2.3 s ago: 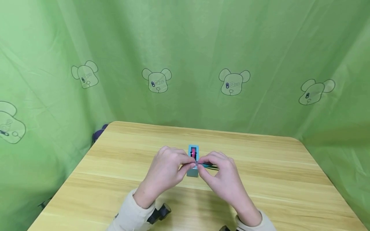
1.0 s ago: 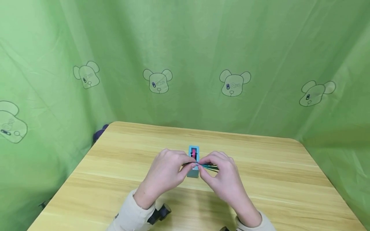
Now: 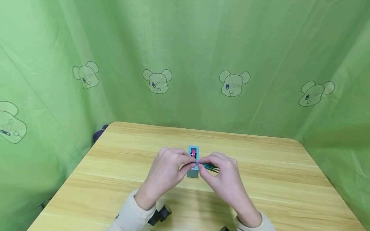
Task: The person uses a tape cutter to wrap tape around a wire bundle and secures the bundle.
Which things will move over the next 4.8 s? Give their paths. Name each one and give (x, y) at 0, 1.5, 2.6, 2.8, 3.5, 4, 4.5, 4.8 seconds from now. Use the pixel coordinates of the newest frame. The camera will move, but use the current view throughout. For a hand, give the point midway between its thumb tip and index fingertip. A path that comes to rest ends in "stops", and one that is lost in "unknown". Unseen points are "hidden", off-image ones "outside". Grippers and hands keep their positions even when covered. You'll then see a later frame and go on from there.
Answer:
left hand: (205, 163) (202, 162) (196, 159) (195, 158) (194, 157) (193, 157) (194, 162) (194, 164)
right hand: (208, 164) (208, 163) (212, 161) (213, 161) (214, 161) (214, 161) (216, 164) (216, 167)

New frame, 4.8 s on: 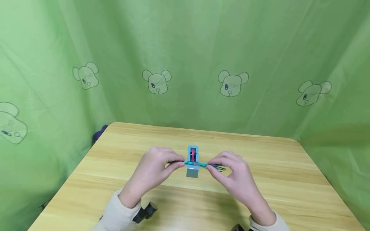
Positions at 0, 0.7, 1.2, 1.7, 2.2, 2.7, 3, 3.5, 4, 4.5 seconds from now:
teal wire bundle with pink tape band: (195, 164) (195, 171) (193, 178) (192, 183) (191, 188) (191, 192) (190, 195) (190, 199) (189, 202) (189, 203)
left hand: (194, 163) (193, 170) (190, 177) (189, 181) (189, 185) (188, 190) (188, 193) (188, 198) (187, 202) (187, 203)
right hand: (216, 166) (215, 173) (212, 180) (210, 185) (210, 190) (209, 193) (208, 197) (208, 200) (207, 203) (206, 203)

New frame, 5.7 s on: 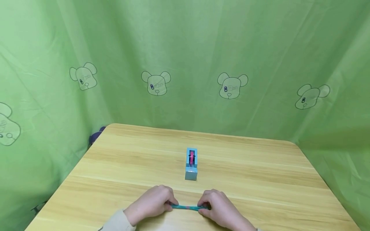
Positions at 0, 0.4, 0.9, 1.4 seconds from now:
left hand: (185, 207) (186, 205) (186, 203) (185, 197)
right hand: (205, 209) (205, 208) (205, 205) (205, 199)

